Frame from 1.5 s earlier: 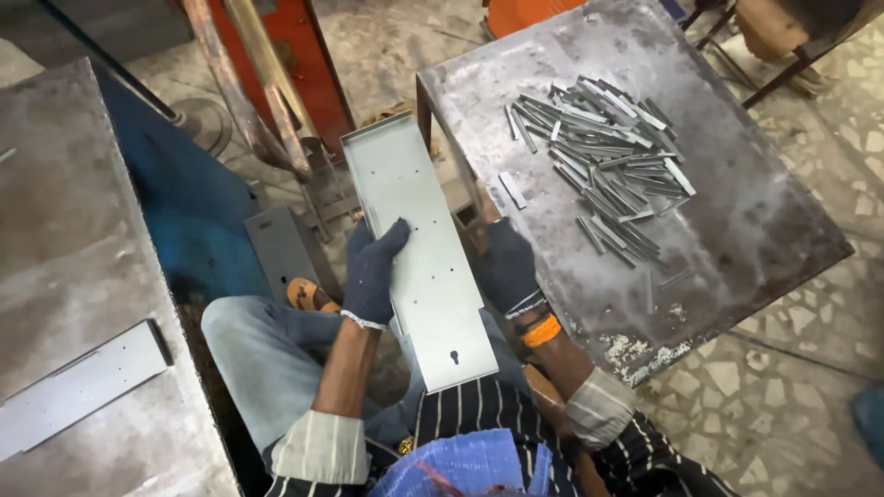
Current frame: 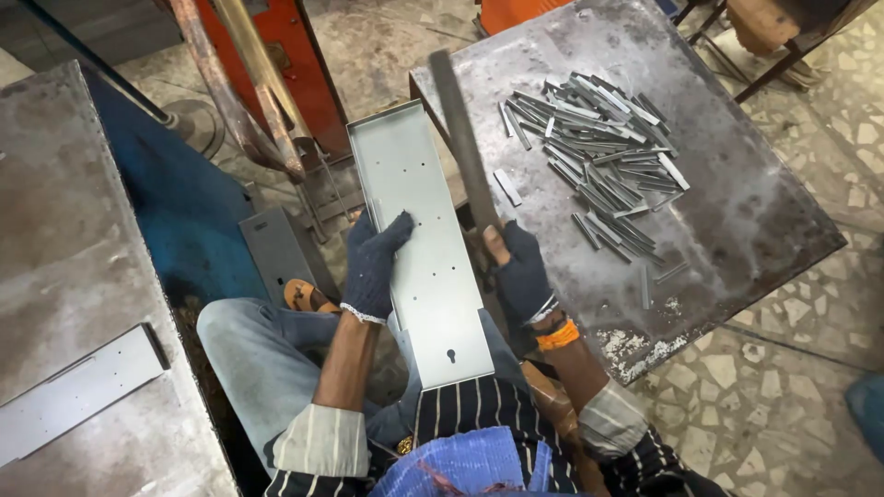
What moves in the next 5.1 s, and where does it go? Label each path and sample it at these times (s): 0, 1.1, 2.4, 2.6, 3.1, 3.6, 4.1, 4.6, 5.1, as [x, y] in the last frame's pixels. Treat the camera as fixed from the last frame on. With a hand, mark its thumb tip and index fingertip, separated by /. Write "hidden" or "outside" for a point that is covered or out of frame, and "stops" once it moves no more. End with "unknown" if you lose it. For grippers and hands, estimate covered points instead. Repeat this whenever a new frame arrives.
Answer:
grey sheet-metal panel with keyhole: [420, 246] [420, 246] [416, 240] [419, 245] [409, 264] [419, 273] [394, 296] [397, 298] [398, 285]
long flat metal file: [470, 166] [454, 173] [480, 157] [453, 169] [474, 128] [481, 149] stops
small metal strips: [507, 188] [507, 188] [507, 188] [507, 188] [512, 184] [516, 182] [523, 147] [506, 125] [425, 252]
left hand: [405, 218]/[406, 208] [407, 215]/[408, 204] [403, 212]/[401, 200] [406, 215]/[405, 205] [393, 238]/[393, 229] [404, 246]/[403, 235] [370, 273]/[374, 267] [372, 275]/[375, 265] [380, 274]/[382, 264]
right hand: [489, 230]/[483, 244] [481, 229]/[482, 243] [493, 219]/[481, 235] [476, 222]/[476, 241] [477, 159]/[479, 146] [509, 187]/[517, 182] [513, 152]/[521, 145] [500, 121]/[519, 121] [425, 261]/[440, 255]

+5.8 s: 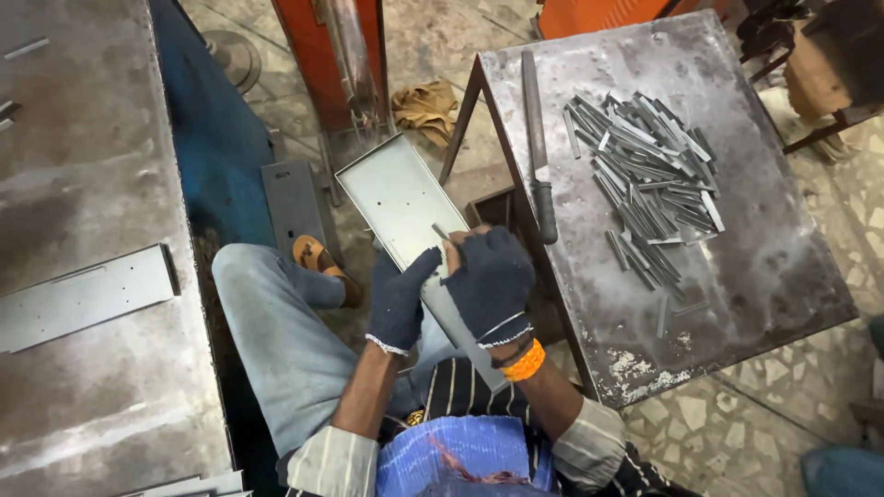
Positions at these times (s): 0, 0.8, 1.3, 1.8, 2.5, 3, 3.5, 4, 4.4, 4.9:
grey sheet-metal panel with keyhole: [425, 260] [437, 259] [455, 238] [373, 221] [349, 220] [357, 213] [319, 154] [329, 157] [333, 193] [160, 378]
small metal strips: [445, 237] [472, 233] [503, 213] [414, 179] [385, 169] [386, 150] hidden hidden hidden [200, 350]
left hand: [431, 255]/[428, 237] [438, 261]/[435, 244] [458, 260]/[445, 228] [383, 237]/[366, 207] [349, 220]/[339, 194] [354, 211]/[350, 193] [316, 146]/[313, 128] [325, 164]/[322, 143] [316, 179]/[321, 170] [161, 371]/[147, 368]
right hand: [448, 246]/[458, 244] [471, 252]/[472, 213] [497, 242]/[503, 201] [417, 203]/[432, 211] [381, 192]/[397, 189] [386, 183]/[404, 186] [367, 181]/[382, 169] [374, 201]/[386, 190] [384, 224]/[396, 216] [226, 351]/[240, 338]

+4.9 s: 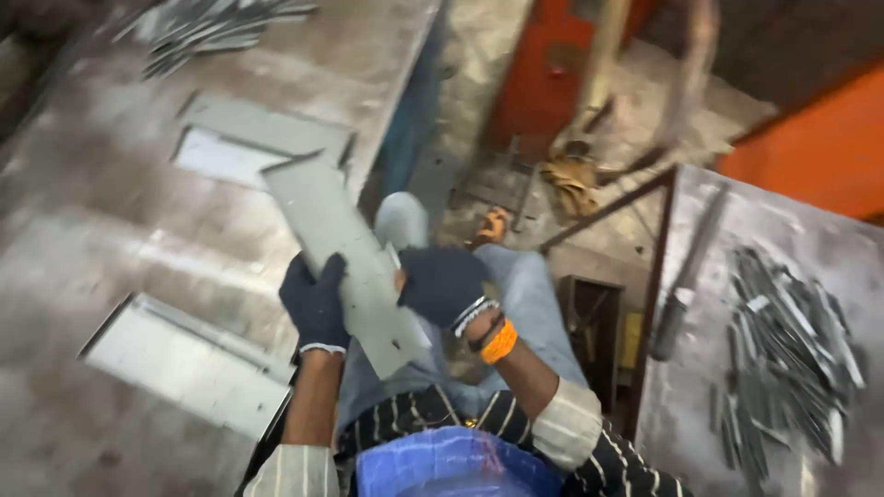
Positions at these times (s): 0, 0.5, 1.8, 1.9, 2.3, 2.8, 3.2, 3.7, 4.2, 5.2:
grey sheet-metal panel with keyhole: [345, 262] [202, 377] [198, 358] stops
grey sheet-metal panel with keyhole: [265, 131] [265, 131] [300, 252] [297, 245] [297, 204] [471, 280] [546, 298] [555, 313] [573, 310] [538, 283]
small metal strips: [394, 262] [347, 315] [386, 299] [389, 292] [416, 270] [568, 281] [687, 380] [747, 406] [754, 357] [582, 278]
left hand: [343, 258]/[330, 249] [187, 366]/[118, 386] [332, 279]/[310, 211] [334, 274]/[310, 218] [324, 193]/[289, 180] [472, 245]/[476, 233] [561, 275]/[566, 270] [580, 278]/[579, 276] [591, 282]/[591, 273] [550, 275]/[553, 265]
right hand: [400, 274]/[411, 271] [351, 325]/[373, 324] [393, 306]/[412, 310] [396, 302]/[412, 308] [422, 285]/[430, 293] [572, 291]/[567, 280] [678, 375]/[691, 396] [733, 406]/[757, 414] [735, 352]/[757, 377] [578, 283]/[601, 277]

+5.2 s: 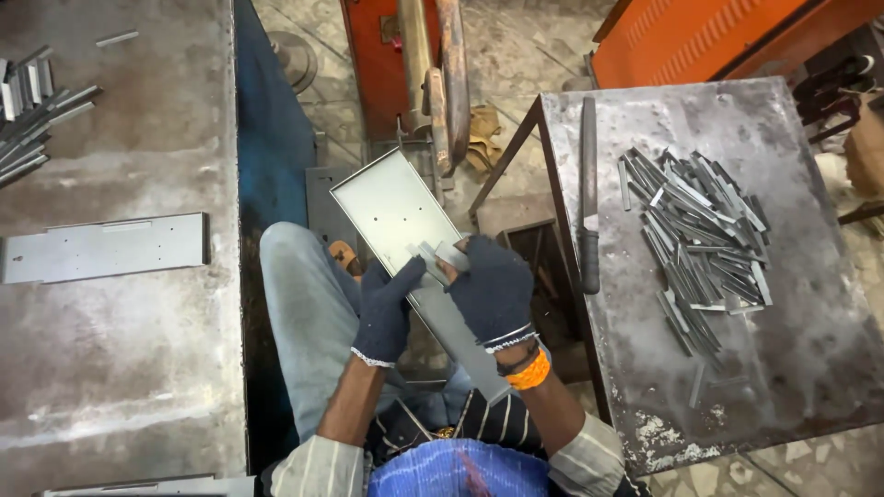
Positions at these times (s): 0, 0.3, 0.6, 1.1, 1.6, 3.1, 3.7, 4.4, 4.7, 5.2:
grey sheet-metal panel with keyhole: [420, 273] [419, 276] [414, 278] [406, 273] [405, 273] [418, 230] [423, 232] [408, 173] [410, 169] [407, 199]
small metal strips: [442, 258] [441, 252] [428, 256] [419, 266] [419, 265] [402, 200] [412, 200] [400, 139] [402, 135] [368, 186]
left hand: [417, 265]/[420, 253] [415, 272]/[410, 254] [409, 273]/[406, 254] [406, 276]/[402, 257] [407, 276]/[401, 258] [400, 216]/[358, 133] [407, 207]/[368, 125] [398, 143]/[366, 66] [400, 142]/[362, 63] [402, 171]/[368, 93]
right hand: [441, 265]/[458, 248] [454, 249]/[458, 245] [434, 262]/[442, 257] [429, 278]/[437, 266] [425, 281]/[437, 265] [453, 215]/[464, 220] [453, 206]/[469, 210] [457, 193]/[467, 183] [461, 192]/[474, 186] [462, 243]/[471, 220]

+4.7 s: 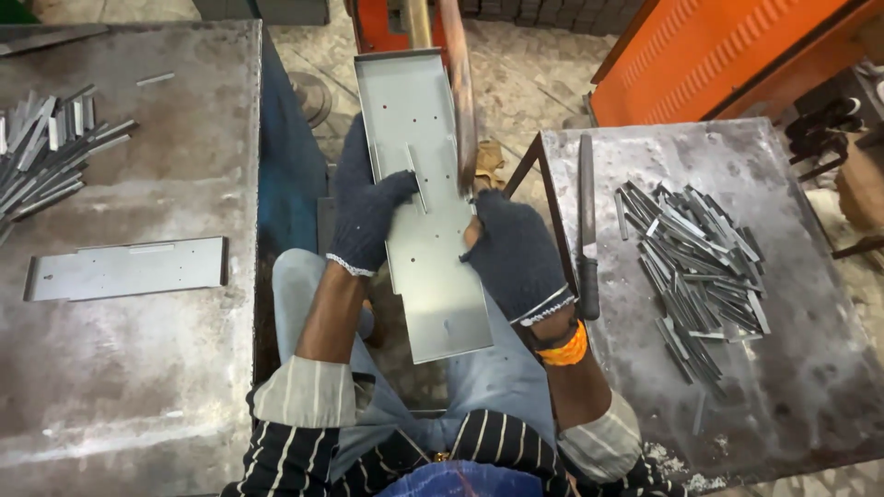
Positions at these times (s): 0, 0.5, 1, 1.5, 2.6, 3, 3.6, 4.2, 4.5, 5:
grey sheet-metal panel with keyhole: [423, 207] [420, 235] [373, 304] [351, 322] outside outside stops
grey sheet-metal panel with keyhole: [127, 269] [127, 269] [127, 269] [127, 269] [127, 269] [127, 269] [127, 269] [127, 269] [99, 310] [114, 325]
grey sheet-metal panel with keyhole: hidden hidden hidden hidden hidden hidden [95, 296] [85, 288] [110, 301] [147, 326]
small metal strips: [416, 177] [384, 223] [350, 274] [339, 296] [207, 433] [219, 409] [296, 321] [282, 325] [286, 325] [325, 319]
left hand: [414, 183]/[380, 113] [415, 209]/[385, 139] [357, 283]/[314, 227] [342, 310]/[289, 274] outside [108, 493]/outside [153, 317]/[129, 292] [170, 318]/[140, 258] [200, 311]/[130, 278] [216, 317]/[153, 308]
right hand: [470, 229]/[482, 223] [472, 277]/[480, 255] [400, 275]/[420, 285] [350, 307]/[364, 306] [227, 439]/[226, 421] [232, 417]/[237, 398] [302, 330]/[311, 324] [289, 331]/[298, 324] [292, 330]/[301, 326] [332, 326]/[340, 317]

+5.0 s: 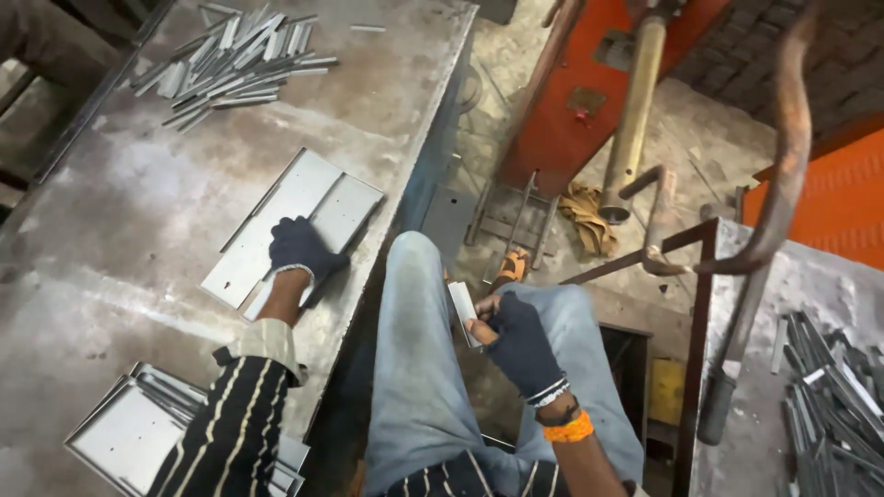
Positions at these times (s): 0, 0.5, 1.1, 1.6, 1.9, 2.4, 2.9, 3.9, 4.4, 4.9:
grey sheet-metal panel with keyhole: [271, 228] [287, 256] [296, 257] [444, 283] [524, 325] [575, 359] [621, 362] [651, 348] [660, 336] [676, 325]
grey sheet-metal panel with keyhole: [315, 248] [342, 278] [351, 276] stops
small metal strips: [464, 312] [487, 331] [495, 327] [515, 313] [536, 312] [618, 326] [673, 328] [704, 294] [711, 283] [718, 294]
left hand: [348, 256]/[302, 225] [348, 262]/[302, 245] [294, 236]/[269, 237] [434, 274]/[433, 258] [519, 325]/[518, 306] [551, 349]/[548, 330] [609, 357]/[601, 309] [641, 315]/[634, 284] [659, 321]/[650, 275] [664, 321]/[667, 273]
right hand: [469, 322]/[477, 316] [490, 341]/[496, 335] [500, 340]/[509, 334] [520, 329]/[529, 319] [545, 331]/[553, 323] [609, 336]/[630, 331] [662, 352]/[685, 316] [681, 320]/[697, 334] [696, 303]/[708, 320] [698, 345]/[704, 341]

